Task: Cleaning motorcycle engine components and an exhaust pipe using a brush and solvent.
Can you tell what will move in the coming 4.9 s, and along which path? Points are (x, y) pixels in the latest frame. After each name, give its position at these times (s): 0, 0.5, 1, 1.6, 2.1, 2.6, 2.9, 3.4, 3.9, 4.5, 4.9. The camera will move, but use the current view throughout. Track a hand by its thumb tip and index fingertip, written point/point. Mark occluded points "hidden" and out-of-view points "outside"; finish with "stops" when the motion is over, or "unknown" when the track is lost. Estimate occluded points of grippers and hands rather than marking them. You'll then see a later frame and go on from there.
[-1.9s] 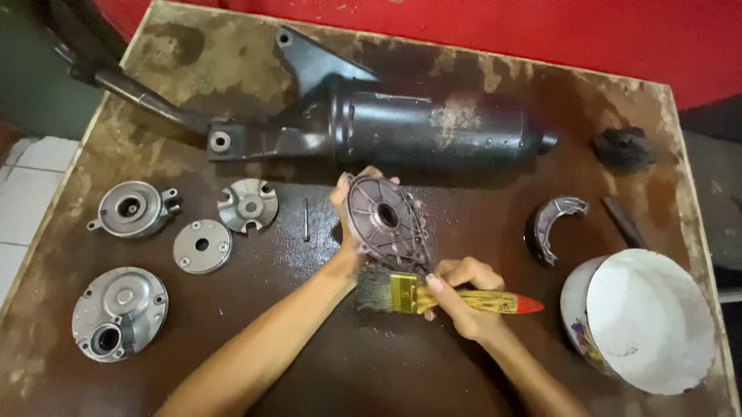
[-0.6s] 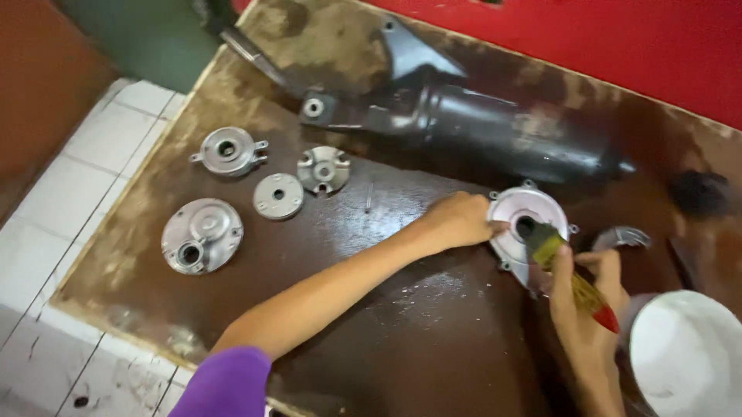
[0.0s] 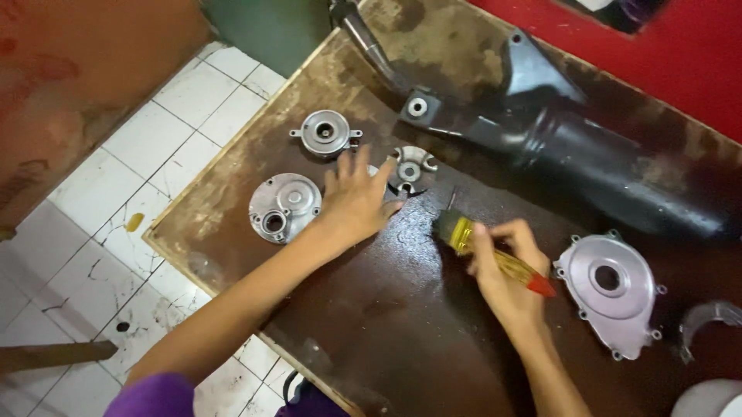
paintbrush with yellow band and red tip: (492, 254) (446, 209) (718, 404) outside (626, 334) (570, 297) (590, 289) (574, 299) (556, 307) (591, 292) (553, 303)
small round metal disc with holes: (366, 185) (363, 187) (405, 197) (567, 296) (551, 264) (534, 242) (536, 242) (530, 228) stops
left hand: (398, 208)/(392, 159) (381, 213)/(378, 157) (385, 160)/(423, 175) (571, 263)/(588, 296) (547, 227)/(578, 248) (529, 208)/(561, 222) (530, 209)/(563, 217) (517, 196)/(554, 205) (515, 191)/(553, 205) stops
right hand: (476, 229)/(486, 238) (433, 184)/(442, 197) (707, 360)/(709, 384) outside (617, 302)/(626, 315) (571, 281)/(572, 287) (603, 272)/(603, 282) (578, 281)/(577, 294) (557, 285)/(561, 295) (599, 271)/(599, 283) (555, 280)/(557, 294)

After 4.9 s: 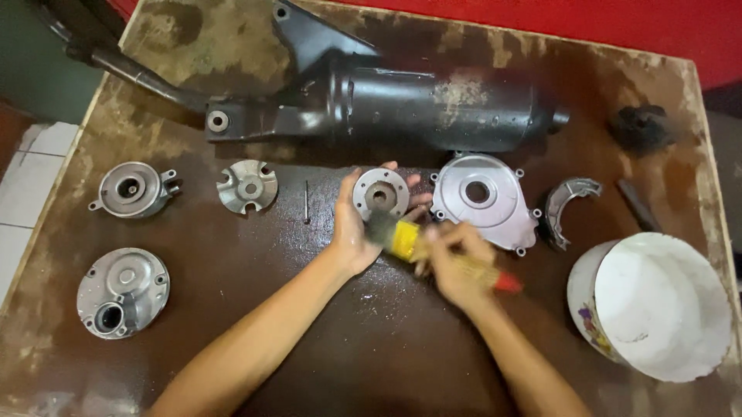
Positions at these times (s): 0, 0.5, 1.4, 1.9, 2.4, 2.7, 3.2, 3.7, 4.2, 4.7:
paintbrush with yellow band and red tip: (439, 254) (450, 244) (435, 256) (434, 255) (440, 248) (457, 237) (454, 237) (465, 238) (451, 240) (440, 249)
small round metal disc with holes: (380, 196) (382, 194) (376, 194) (376, 193) (379, 195) (381, 194) (380, 194) (375, 195) (374, 185) (397, 195)
left hand: (357, 167)/(400, 163) (358, 167)/(398, 162) (353, 166)/(392, 161) (352, 164)/(391, 159) (354, 166)/(393, 163) (354, 164)/(392, 157) (355, 166)/(391, 164) (341, 166)/(386, 177) (334, 167)/(382, 188) (366, 167)/(407, 155)
right hand: (432, 232)/(440, 244) (446, 220)/(451, 232) (425, 237)/(440, 247) (425, 236)/(438, 244) (435, 229)/(448, 237) (452, 214)/(461, 222) (450, 217)/(458, 224) (465, 218)/(470, 225) (453, 227)/(464, 233) (434, 232)/(444, 239)

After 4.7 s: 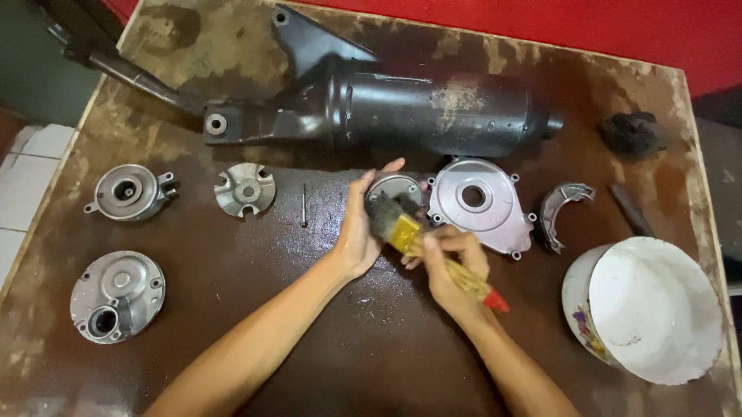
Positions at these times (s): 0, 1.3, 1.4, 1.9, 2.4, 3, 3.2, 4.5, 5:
paintbrush with yellow band and red tip: (435, 255) (453, 239) (437, 258) (440, 255) (431, 260) (457, 234) (451, 242) (455, 237) (454, 233)
small round metal disc with holes: (393, 200) (381, 200) (381, 201) (377, 200) (383, 202) (395, 208) (397, 209) (383, 199) (387, 201)
left hand: (363, 172)/(404, 162) (355, 170)/(400, 161) (355, 172)/(398, 161) (355, 170)/(395, 158) (362, 170)/(400, 158) (379, 176)/(417, 167) (380, 176)/(418, 166) (358, 168)/(395, 156) (362, 170)/(400, 158)
right hand: (428, 238)/(439, 245) (452, 217)/(461, 222) (431, 240)/(442, 245) (429, 238)/(442, 243) (420, 243)/(433, 247) (457, 211)/(464, 217) (448, 219)/(457, 226) (451, 215)/(460, 221) (452, 214)/(458, 222)

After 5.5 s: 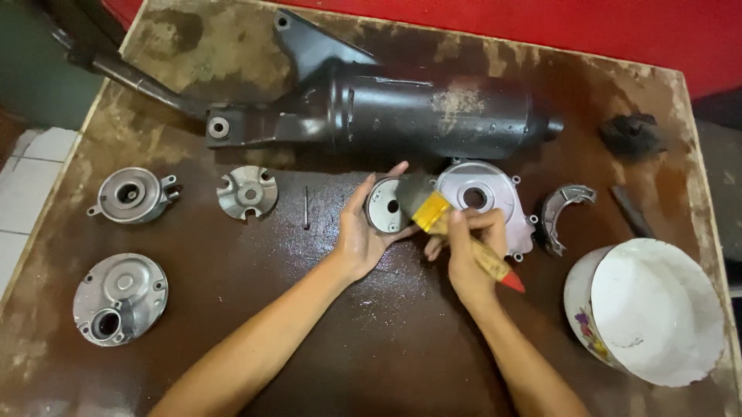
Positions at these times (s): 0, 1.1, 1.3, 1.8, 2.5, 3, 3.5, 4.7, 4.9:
paintbrush with yellow band and red tip: (458, 233) (440, 253) (442, 252) (441, 255) (457, 248) (459, 241) (460, 240) (448, 246) (444, 255)
right hand: (457, 214)/(466, 222) (431, 234)/(443, 244) (434, 237)/(445, 246) (431, 236)/(442, 244) (432, 220)/(438, 218) (438, 214)/(448, 210) (441, 212)/(448, 209) (423, 223)/(426, 219) (415, 237)/(427, 229)

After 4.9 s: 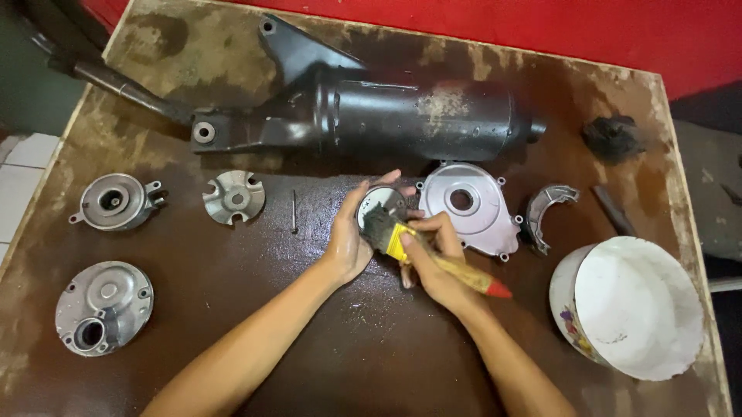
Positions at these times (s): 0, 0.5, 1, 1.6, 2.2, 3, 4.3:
paintbrush with yellow band and red tip: (432, 256) (430, 260) (429, 259) (438, 244) (451, 234) stops
right hand: (404, 239)/(415, 230) (398, 245)/(408, 242) (397, 245)/(403, 236) (414, 223)/(416, 222) (434, 207)/(435, 205) stops

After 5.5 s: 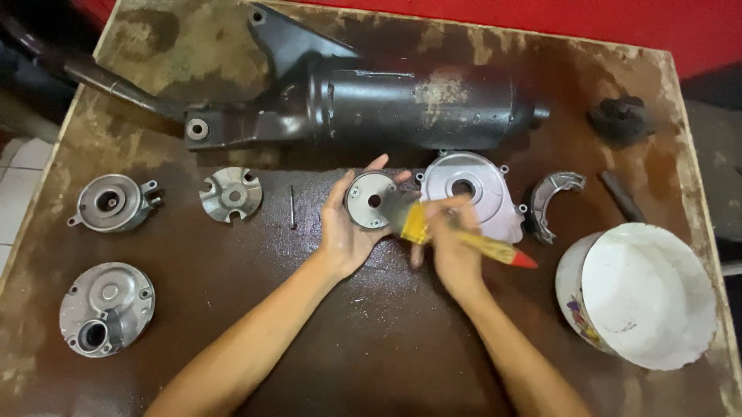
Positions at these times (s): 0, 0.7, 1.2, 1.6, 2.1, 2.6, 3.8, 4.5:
paintbrush with yellow band and red tip: (452, 234) (435, 249) (437, 259) (456, 231) (457, 228) (475, 258) (429, 242) (456, 236)
small round metal disc with holes: (373, 200) (378, 204) (388, 212) (388, 208) (387, 207) (384, 199) (395, 207) (388, 204)
left hand: (350, 169)/(388, 156) (355, 172)/(394, 162) (371, 179)/(410, 171) (366, 176)/(403, 166) (365, 177)/(402, 164) (352, 170)/(381, 150) (364, 181)/(409, 170) (370, 174)/(405, 161)
right hand: (430, 210)/(428, 210) (401, 231)/(406, 230) (403, 240)/(407, 235) (439, 202)/(438, 200) (439, 199)/(440, 198) (433, 238)/(437, 238) (410, 207)/(416, 204) (449, 198)/(450, 199)

